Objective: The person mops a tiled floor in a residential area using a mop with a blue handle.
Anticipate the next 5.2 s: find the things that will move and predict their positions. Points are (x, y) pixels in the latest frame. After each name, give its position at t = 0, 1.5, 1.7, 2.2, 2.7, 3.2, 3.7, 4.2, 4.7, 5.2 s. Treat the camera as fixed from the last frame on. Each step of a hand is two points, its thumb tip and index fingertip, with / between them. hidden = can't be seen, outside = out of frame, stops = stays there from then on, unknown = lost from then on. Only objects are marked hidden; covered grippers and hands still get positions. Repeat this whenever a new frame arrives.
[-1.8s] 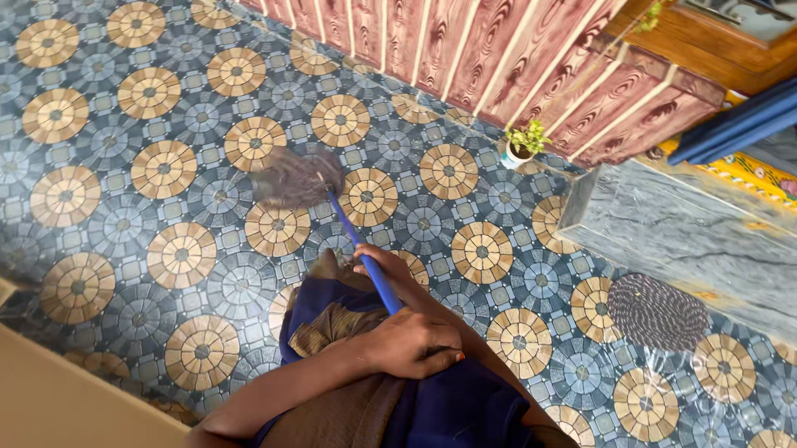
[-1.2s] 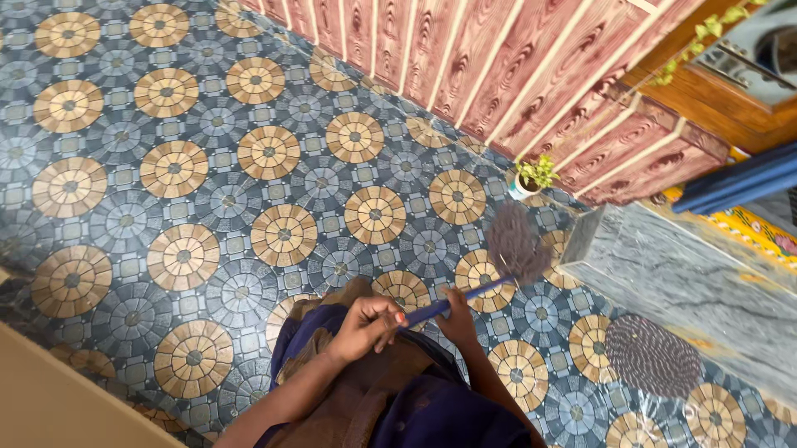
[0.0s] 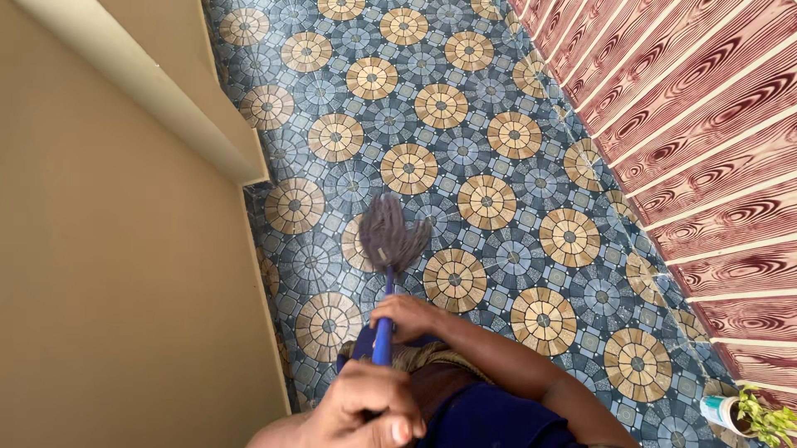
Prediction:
string mop with blue handle: (390, 281) (485, 210) (508, 209) (542, 211) (444, 206) (510, 214) (563, 204) (486, 87) (385, 84) (411, 37)
left hand: (403, 429)/(405, 433) (505, 347)/(481, 344) (495, 292)/(472, 289) (491, 257)/(477, 261) (523, 319)/(514, 310) (562, 338)/(558, 338) (556, 236)/(551, 246) (484, 110)/(489, 122) (478, 32)/(490, 51) unknown
right hand: (385, 341)/(376, 327) (450, 264)/(456, 254) (474, 245)/(478, 239) (486, 245)/(491, 238) (420, 257)/(423, 249) (479, 254)/(478, 254) (527, 240)/(540, 226) (469, 145)/(473, 128) (405, 126)/(406, 122) (419, 72)/(419, 70)

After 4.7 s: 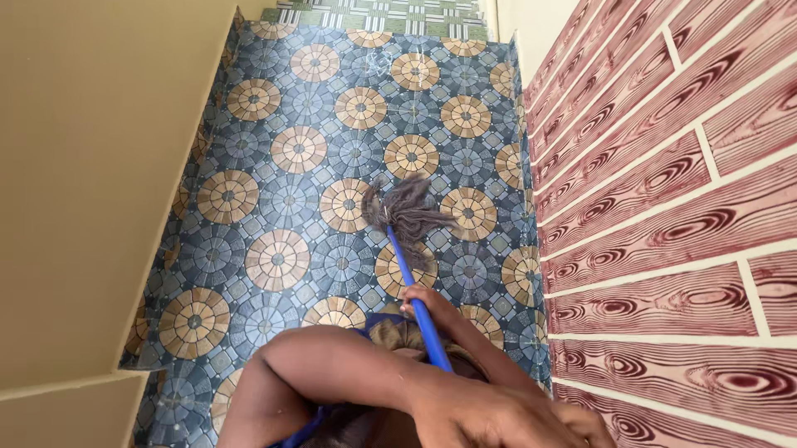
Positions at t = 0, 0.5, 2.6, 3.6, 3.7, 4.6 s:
string mop with blue handle: (397, 249) (445, 188) (474, 60) (329, 41) (327, 5) outside
right hand: (404, 309)/(407, 304) (442, 230)/(442, 227) (473, 78)/(480, 76) (358, 80)/(353, 69) (355, 75)/(352, 64) (411, 48)/(413, 43)

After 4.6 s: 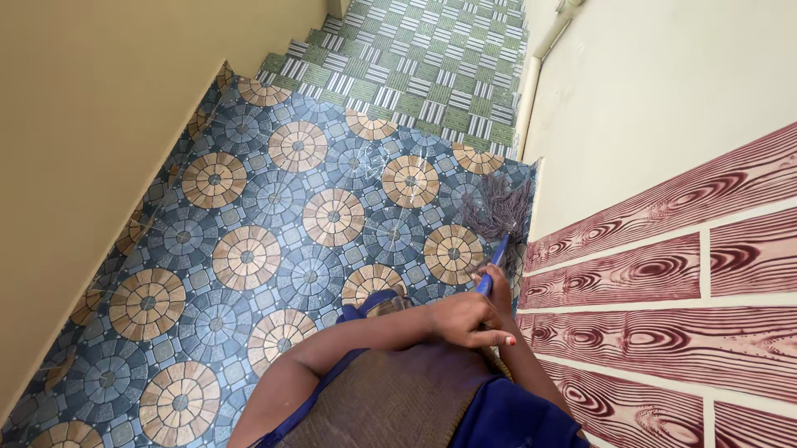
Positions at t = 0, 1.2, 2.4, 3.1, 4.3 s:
string mop with blue handle: (501, 251) (418, 176) (339, 203) (160, 355) outside
left hand: (507, 345)/(483, 342) (482, 230)/(460, 254) (451, 285)/(409, 314) (264, 413)/(252, 431) outside
right hand: (478, 274)/(483, 268) (413, 231)/(415, 216) (366, 259)/(368, 246) (245, 361)/(242, 348) outside

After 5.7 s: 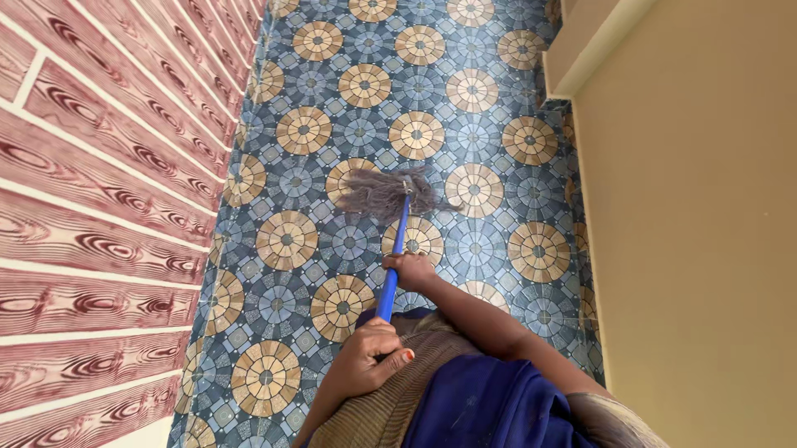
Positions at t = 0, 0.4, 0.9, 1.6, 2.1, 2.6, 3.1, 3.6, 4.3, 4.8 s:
string mop with blue handle: (402, 224) (489, 271) (445, 271) (312, 267) (412, 242) (462, 295) (340, 240) (253, 269) (435, 241) (455, 229)
left hand: (412, 356)/(392, 363) (412, 337)/(389, 341) (370, 405)/(366, 392) (415, 409)/(402, 397) (413, 394)/(397, 391) (385, 353)/(376, 360) (310, 403)/(312, 397) (337, 391)/(326, 390) (400, 335)/(387, 336) (405, 308)/(394, 311)
right hand: (392, 279)/(389, 271) (442, 302)/(442, 291) (411, 309)/(404, 297) (343, 313)/(339, 295) (412, 287)/(417, 274) (431, 305)/(438, 298) (346, 288)/(346, 275) (296, 312)/(290, 297) (416, 269)/(419, 259) (439, 259)/(437, 252)

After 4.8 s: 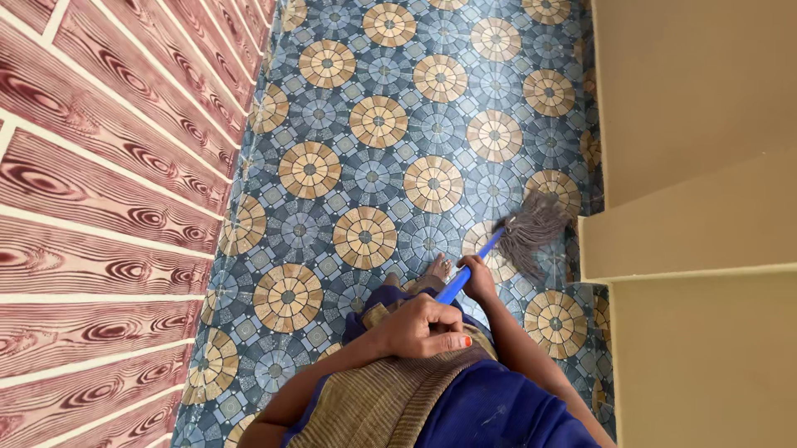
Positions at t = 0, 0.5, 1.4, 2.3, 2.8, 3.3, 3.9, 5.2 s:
string mop with blue handle: (489, 245) (376, 180) (444, 127) (517, 170) (390, 148) (318, 158) (436, 157) (331, 206)
left hand: (465, 344)/(450, 345) (470, 277)/(457, 281) (495, 218)/(492, 223) (495, 217)/(486, 220) (448, 226)/(442, 231) (434, 225)/(431, 230) (463, 257)/(456, 267) (342, 312)/(340, 316)
right hand: (460, 271)/(458, 264) (383, 239)/(374, 225) (425, 195)/(428, 185) (485, 218)/(483, 213) (392, 217)/(385, 203) (338, 226)/(335, 213) (423, 213)/(429, 204) (345, 259)/(343, 247)

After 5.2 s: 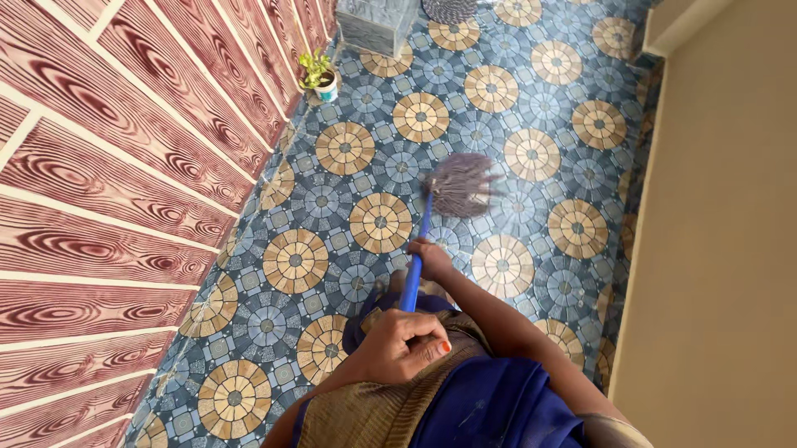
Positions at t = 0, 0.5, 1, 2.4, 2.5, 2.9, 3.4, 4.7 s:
string mop with blue handle: (426, 217) (316, 263) (413, 241) (516, 187) (499, 178) (427, 175) (475, 153) (629, 219)
left hand: (451, 347)/(444, 348) (415, 396)/(413, 391) (438, 405)/(437, 404) (490, 249)/(484, 255) (493, 246)/(488, 250) (534, 252)/(531, 249) (556, 231)/(538, 236) (610, 161)/(598, 180)
right hand: (409, 267)/(410, 253) (335, 314)/(334, 295) (401, 292)/(406, 275) (474, 238)/(473, 225) (462, 236)/(459, 219) (421, 240)/(419, 228) (455, 214)/(455, 205) (572, 233)/(579, 229)

